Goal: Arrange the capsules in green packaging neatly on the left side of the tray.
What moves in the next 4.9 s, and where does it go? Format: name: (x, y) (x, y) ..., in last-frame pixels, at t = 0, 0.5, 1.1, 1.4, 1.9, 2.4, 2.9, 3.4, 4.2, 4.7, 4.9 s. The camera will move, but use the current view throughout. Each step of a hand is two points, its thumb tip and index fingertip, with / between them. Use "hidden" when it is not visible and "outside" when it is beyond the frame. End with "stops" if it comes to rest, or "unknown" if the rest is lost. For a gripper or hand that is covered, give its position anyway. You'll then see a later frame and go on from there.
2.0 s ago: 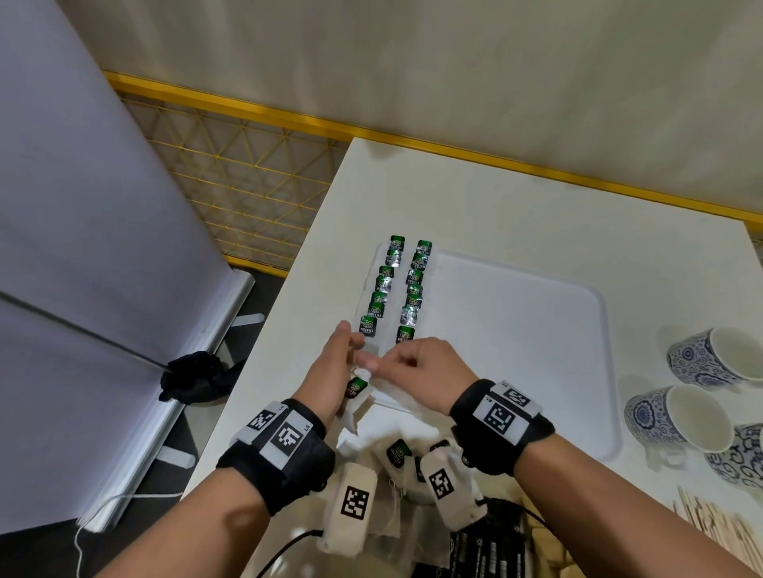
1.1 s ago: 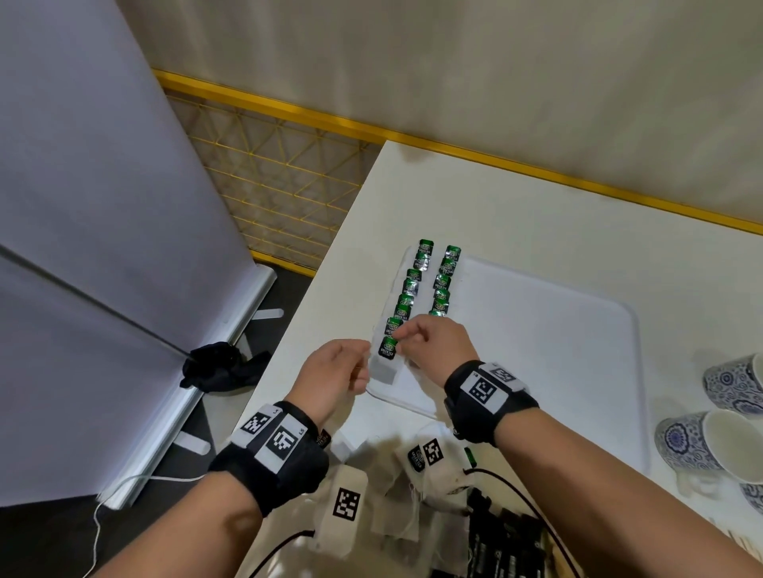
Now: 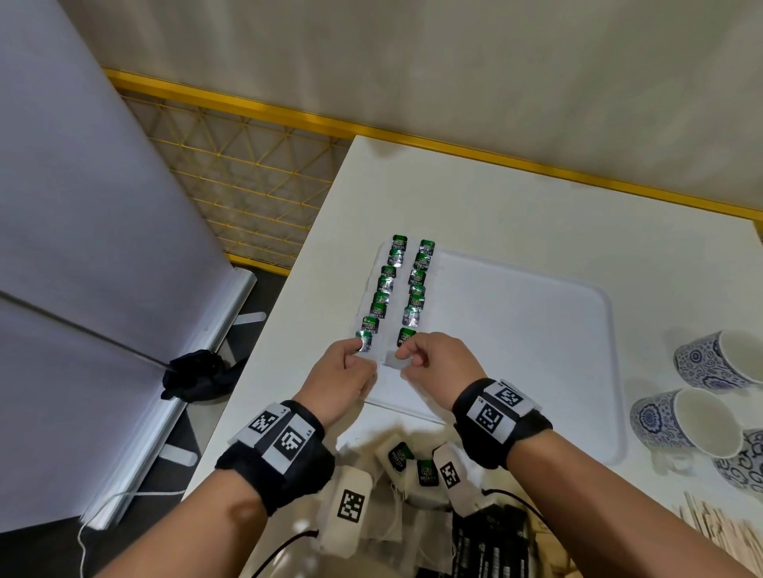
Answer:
bunch of green-tagged tea bags: hidden (361, 488) (364, 503) (401, 517) (393, 489) (392, 485) (362, 456) (358, 426) (344, 408) (346, 384) (346, 380)
tea bag with green tag: hidden hidden hidden hidden hidden hidden hidden hidden (378, 413) (400, 361) (402, 352)
left hand: (374, 364)/(364, 344) (349, 430)/(353, 425) (370, 540)/(328, 428) outside/(386, 438) (378, 495)/(375, 462) (386, 481)/(399, 470) (352, 460)/(372, 427) (393, 444)/(396, 410) (383, 420)/(381, 395) (371, 403)/(374, 381) (373, 391)/(373, 374)
right hand: (410, 367)/(397, 356) (397, 450)/(389, 449) (423, 560)/(413, 545) (423, 564)/(428, 518) (413, 501)/(413, 441) (431, 477)/(411, 479) (433, 447)/(415, 449) (394, 422)/(377, 413) (384, 403)/(385, 386) (410, 352)/(407, 347) (412, 341)/(413, 341)

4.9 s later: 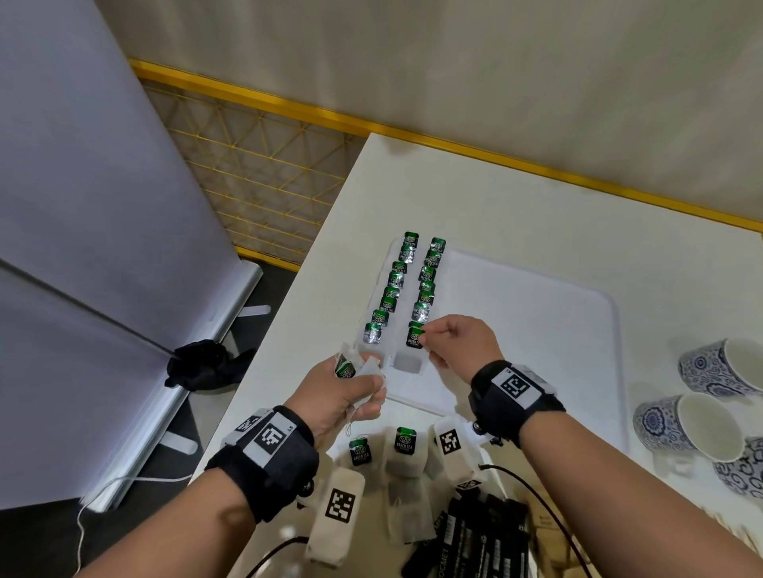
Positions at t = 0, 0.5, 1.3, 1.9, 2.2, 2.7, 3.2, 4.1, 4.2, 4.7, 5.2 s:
bunch of green-tagged tea bags: (356, 369) (367, 376) (353, 371) (348, 376) (315, 374) (314, 372) (318, 374) (331, 375) (337, 376) stops
tea bag with green tag: hidden hidden (392, 379) (386, 368) (368, 359) (371, 355) (366, 347) (372, 339) stops
tea bag with green tag: hidden hidden hidden hidden hidden hidden hidden (338, 372) (343, 374) (371, 372) (406, 355)
left hand: (383, 381)/(383, 365) (374, 395)/(390, 369) (377, 382)/(383, 367) (376, 382)/(381, 384) (343, 376)/(344, 382) (316, 385)/(337, 372) (322, 384)/(340, 372) (339, 388)/(354, 378) (351, 389)/(357, 383) (368, 384)/(373, 382) (348, 383)/(361, 375)
right hand: (422, 335)/(422, 335) (405, 368)/(404, 352) (402, 386)/(378, 359) (391, 363)/(391, 359) (375, 352)/(377, 352) (379, 349)/(377, 339) (370, 372)/(358, 361) (397, 357)/(390, 349) (406, 372)/(399, 360) (380, 357)/(376, 343) (415, 352)/(416, 344)

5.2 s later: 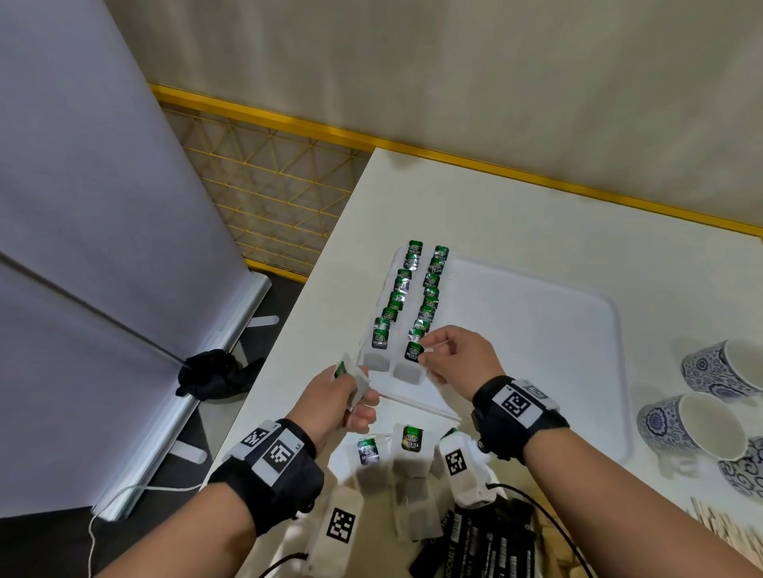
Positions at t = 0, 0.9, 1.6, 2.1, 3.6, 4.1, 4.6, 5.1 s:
tea bag with green tag: hidden (376, 371) (377, 359) stops
bunch of green-tagged tea bags: (408, 465) (408, 465) (408, 465) (408, 465) (402, 460) (397, 484) (397, 493) (399, 474)
left hand: (356, 384)/(368, 377) (358, 388)/(361, 393) (389, 377)/(360, 336) (388, 372)/(381, 321) (396, 449)/(379, 449) (390, 487)/(372, 438) (407, 544)/(382, 453) (388, 501)/(379, 474)
right hand: (420, 355)/(421, 347) (382, 356)/(378, 355) (422, 364)/(435, 354) (409, 376)/(426, 356) (449, 458)/(431, 428) (438, 480)/(440, 476) (437, 502)/(417, 486) (419, 559)/(410, 497)

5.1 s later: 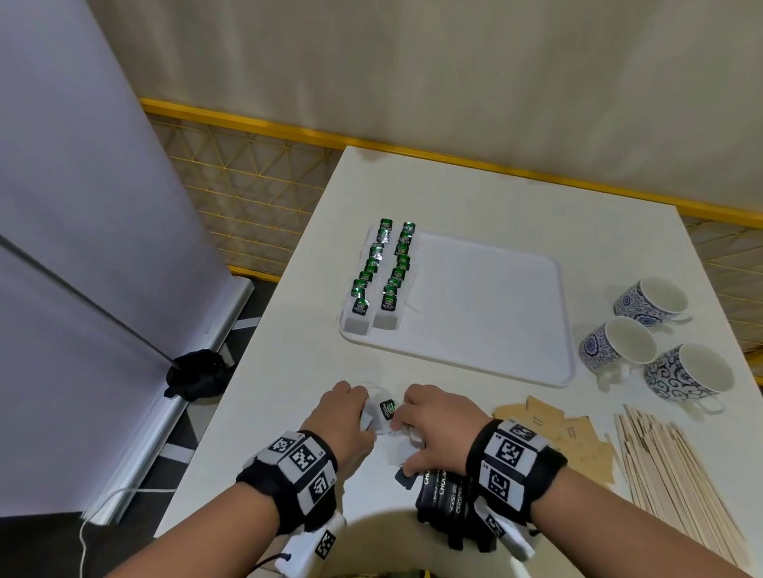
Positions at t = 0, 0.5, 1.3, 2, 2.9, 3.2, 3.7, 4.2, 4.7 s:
bunch of green-tagged tea bags: (383, 415) (382, 411) (383, 406) (369, 389) (346, 364) (342, 362) (346, 362) (347, 356) (353, 353)
tea bag with green tag: hidden hidden hidden (403, 404) (394, 397) (385, 392) (396, 331) (389, 313) (389, 319)
left hand: (373, 427)/(365, 409) (371, 417)/(370, 410) (382, 363)/(390, 397) (355, 377)/(377, 365) (339, 347)/(343, 349) (336, 345)/(340, 346) (338, 343)/(343, 347) (340, 339)/(344, 343) (347, 335)/(351, 339)
right hand: (402, 466)/(392, 423) (406, 444)/(390, 429) (385, 400)/(382, 380) (384, 375)/(383, 384) (390, 396)/(407, 373) (391, 402)/(399, 392) (403, 324)/(386, 316) (392, 312)/(390, 292) (386, 330)/(377, 319)

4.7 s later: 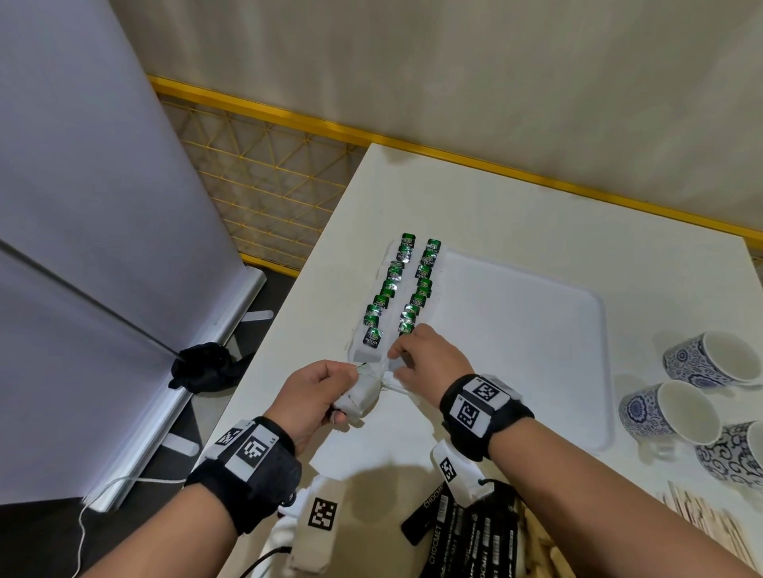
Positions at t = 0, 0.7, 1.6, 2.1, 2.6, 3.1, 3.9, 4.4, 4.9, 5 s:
bunch of green-tagged tea bags: (360, 391) (357, 389) (360, 379) (358, 373) (350, 375) (362, 373) (359, 392) (361, 396) stops
tea bag with green tag: (403, 354) (406, 336) stops
tea bag with green tag: hidden hidden hidden hidden hidden hidden (386, 371) (390, 366) (387, 357) (389, 353)
left hand: (354, 373)/(358, 378) (352, 370)/(355, 375) (355, 362)/(356, 367) (353, 359)/(355, 364) (344, 359)/(346, 364) (356, 356)/(358, 361) (362, 348)/(375, 369) (375, 368)/(379, 372) stops
right hand: (399, 366)/(389, 351) (454, 321)/(455, 292) (453, 296)/(461, 267) (452, 270)/(460, 242) (431, 284)/(424, 266) (373, 337)/(369, 322) (413, 374)/(389, 369) (387, 388)/(386, 350) (377, 363)/(388, 377) (380, 361)/(397, 363)

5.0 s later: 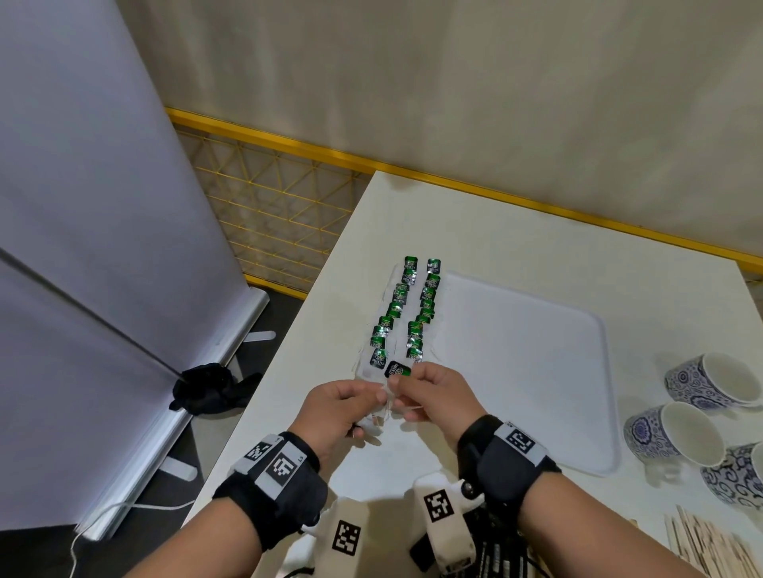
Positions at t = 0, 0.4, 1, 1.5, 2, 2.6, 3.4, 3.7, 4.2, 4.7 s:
bunch of green-tagged tea bags: (370, 421) (358, 405) (361, 405) (360, 398) (360, 415) (337, 423) (336, 424) (338, 424) (347, 414) (367, 407)
tea bag with green tag: (397, 374) (399, 390) (404, 369) (402, 367) hidden hidden hidden hidden hidden (411, 359)
tea bag with green tag: hidden hidden hidden hidden (377, 382) (375, 373) (372, 370) (369, 371) (372, 365) (378, 357)
left hand: (383, 393)/(387, 394) (361, 390)/(369, 383) (363, 389)/(371, 381) (351, 389)/(351, 364) (361, 384)/(373, 378) (351, 389)/(359, 387) (347, 390)/(353, 391) (349, 391)/(353, 393) (348, 394)/(360, 388) (372, 388)/(386, 377)
right hand: (388, 382)/(405, 384) (411, 377)/(398, 377) (405, 385)/(399, 373) (402, 376)/(393, 361) (388, 377)/(377, 372) (380, 358)/(373, 351) (372, 383)/(366, 375) (371, 378)/(365, 374) (372, 374)/(363, 371) (389, 394)/(384, 388)

